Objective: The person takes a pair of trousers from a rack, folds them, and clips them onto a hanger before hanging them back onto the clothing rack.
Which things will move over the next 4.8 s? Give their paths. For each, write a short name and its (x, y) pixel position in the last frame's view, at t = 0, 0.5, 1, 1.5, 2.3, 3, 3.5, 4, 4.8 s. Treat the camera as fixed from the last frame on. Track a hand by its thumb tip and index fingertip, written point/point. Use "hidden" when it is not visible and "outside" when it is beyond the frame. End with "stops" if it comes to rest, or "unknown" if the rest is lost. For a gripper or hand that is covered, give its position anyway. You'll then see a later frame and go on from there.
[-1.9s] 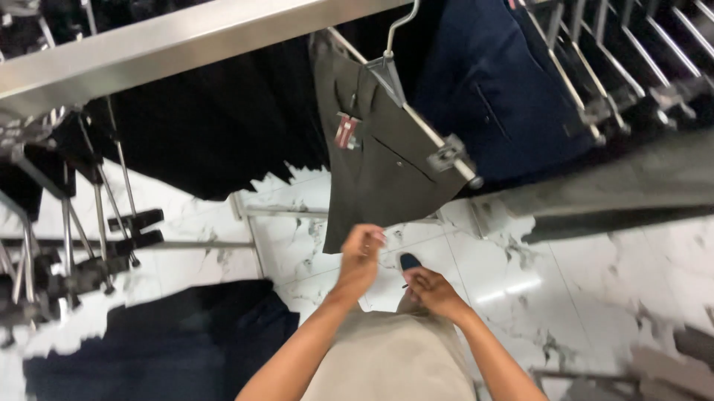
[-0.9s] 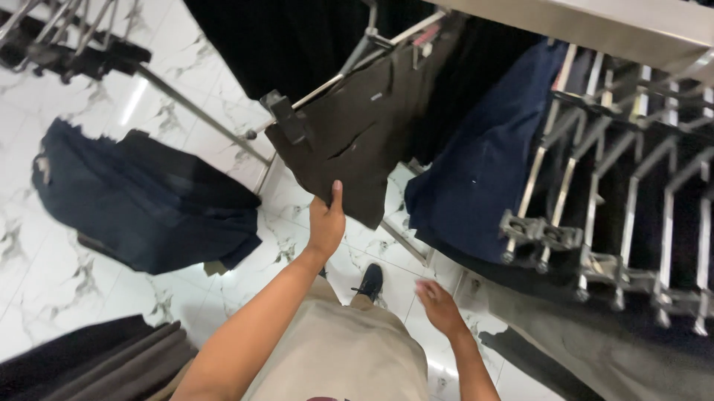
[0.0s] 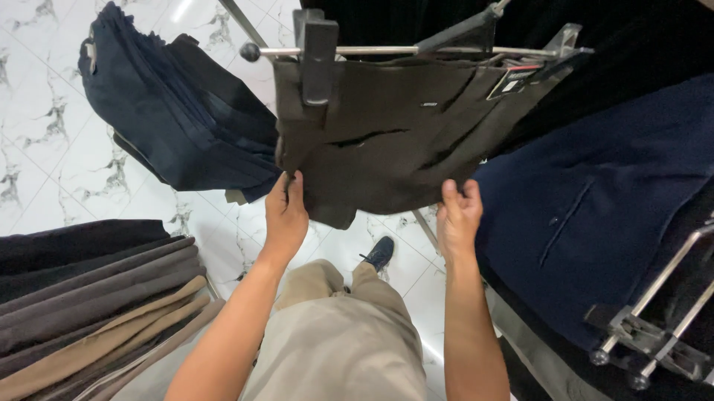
dark olive trousers on a clip hanger: (390, 145) (421, 166) (427, 180) (421, 191) (417, 261) (418, 306) (418, 333) (435, 319) (438, 369)
left hand: (292, 178)/(310, 192) (361, 229)/(375, 230) (355, 221)/(362, 240) (371, 258)/(365, 241) (330, 327)/(346, 309) outside/(383, 374) outside outside outside
right hand: (448, 182)/(458, 185) (444, 235)/(428, 243) (471, 254)/(456, 259) (441, 256)/(458, 259) (481, 326)/(459, 334) (468, 384)/(454, 383) outside outside outside

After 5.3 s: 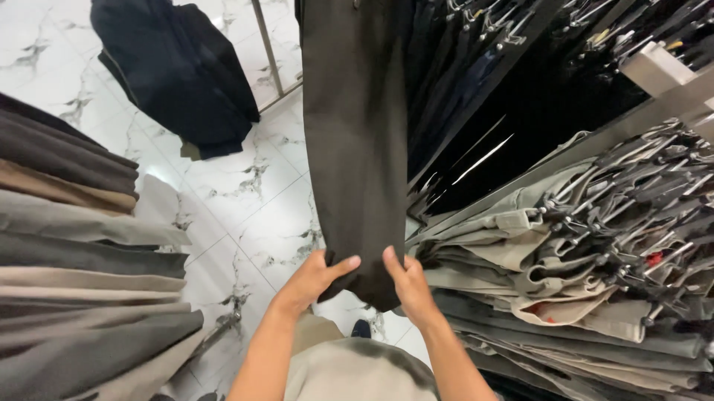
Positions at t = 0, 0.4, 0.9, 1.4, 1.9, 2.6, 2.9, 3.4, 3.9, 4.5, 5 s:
dark olive trousers on a clip hanger: (357, 128) (369, 150) (377, 161) (374, 168) (392, 183) (396, 199) (393, 208) (386, 203) (369, 207) (362, 243) (358, 245)
left hand: (370, 260)/(362, 258) (363, 247)/(357, 267) (405, 309)/(394, 284) (364, 275)/(355, 288) (385, 301)/(388, 314) (396, 298)/(400, 305) (393, 313)/(395, 322) (382, 310)/(391, 323) (347, 322)/(353, 321) (348, 351)/(354, 354) (344, 349)/(352, 376)
right hand: (383, 240)/(374, 262) (417, 258)/(408, 273) (411, 267)/(404, 272) (422, 269)/(411, 270) (434, 269)/(441, 266) (439, 287)/(429, 306) (425, 309)/(422, 324) (429, 303)/(423, 310) (400, 320)/(391, 329) (399, 339)/(388, 362) (365, 356)/(359, 371)

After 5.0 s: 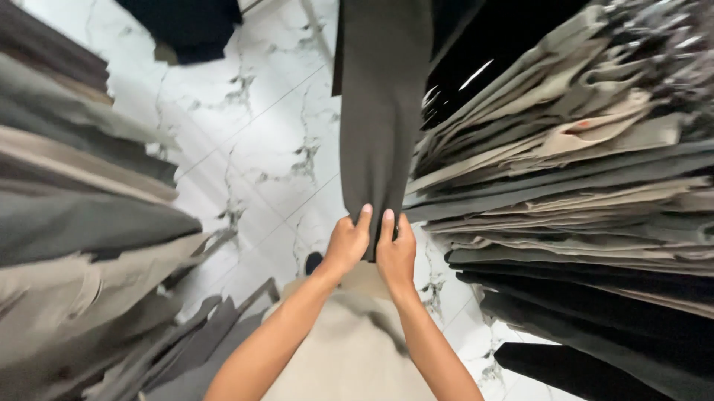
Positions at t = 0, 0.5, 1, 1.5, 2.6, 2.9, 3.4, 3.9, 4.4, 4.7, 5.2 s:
dark olive trousers on a clip hanger: (383, 100) (405, 80) (427, 67) (414, 57) (399, 15) outside outside outside outside outside outside
left hand: (366, 206)/(371, 235) (388, 188)/(391, 218) (400, 206)/(401, 199) (405, 163)/(407, 163) (374, 127)/(357, 154) (347, 138)/(342, 132) (380, 107)/(372, 143) (363, 112)/(365, 109) (370, 75)/(365, 113) (359, 100)/(353, 84) (381, 64)/(383, 87)
right hand: (389, 207)/(381, 225) (419, 201)/(414, 219) (452, 207)/(463, 226) (463, 199)/(471, 183) (430, 145)/(414, 158) (400, 157)/(396, 145) (412, 134)/(404, 158) (407, 140)/(403, 134) (438, 128)/(423, 141) (413, 137)/(410, 123) (423, 119)/(407, 126)

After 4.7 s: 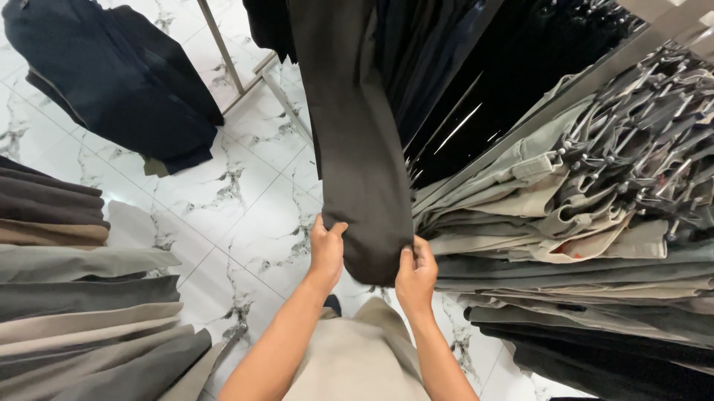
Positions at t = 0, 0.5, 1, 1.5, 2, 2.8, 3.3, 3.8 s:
dark olive trousers on a clip hanger: (355, 123) (355, 123) (352, 98) (353, 72) (340, 46) (331, 33) (323, 21) (331, 38)
left hand: (350, 224)/(341, 205) (366, 205)/(371, 214) (345, 202)/(342, 190) (370, 147)/(364, 154) (339, 144)/(343, 135) (296, 101)/(305, 106) (290, 62)/(288, 107) (294, 110)/(294, 106)
right hand: (409, 248)/(403, 235) (415, 225)/(401, 232) (411, 214)/(413, 199) (399, 172)/(388, 193) (394, 164)/(392, 162) (354, 131)/(343, 149) (347, 107)/(346, 126) (343, 137)/(339, 144)

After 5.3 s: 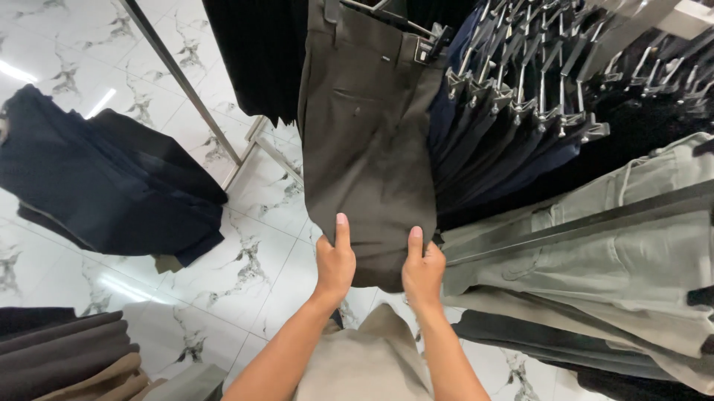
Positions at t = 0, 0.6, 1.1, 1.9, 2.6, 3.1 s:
dark olive trousers on a clip hanger: (370, 150) (370, 134) (364, 136) (353, 127) (368, 87) (386, 89)
left hand: (346, 211)/(345, 225) (368, 176)/(363, 189) (348, 166)/(335, 186) (306, 128)/(308, 136) (322, 164)/(324, 176) (309, 172)/(312, 182)
right hand: (419, 237)/(407, 261) (417, 172)/(414, 190) (433, 188)/(411, 195) (407, 182)/(398, 197) (346, 129)/(376, 127) (379, 115)/(394, 123)

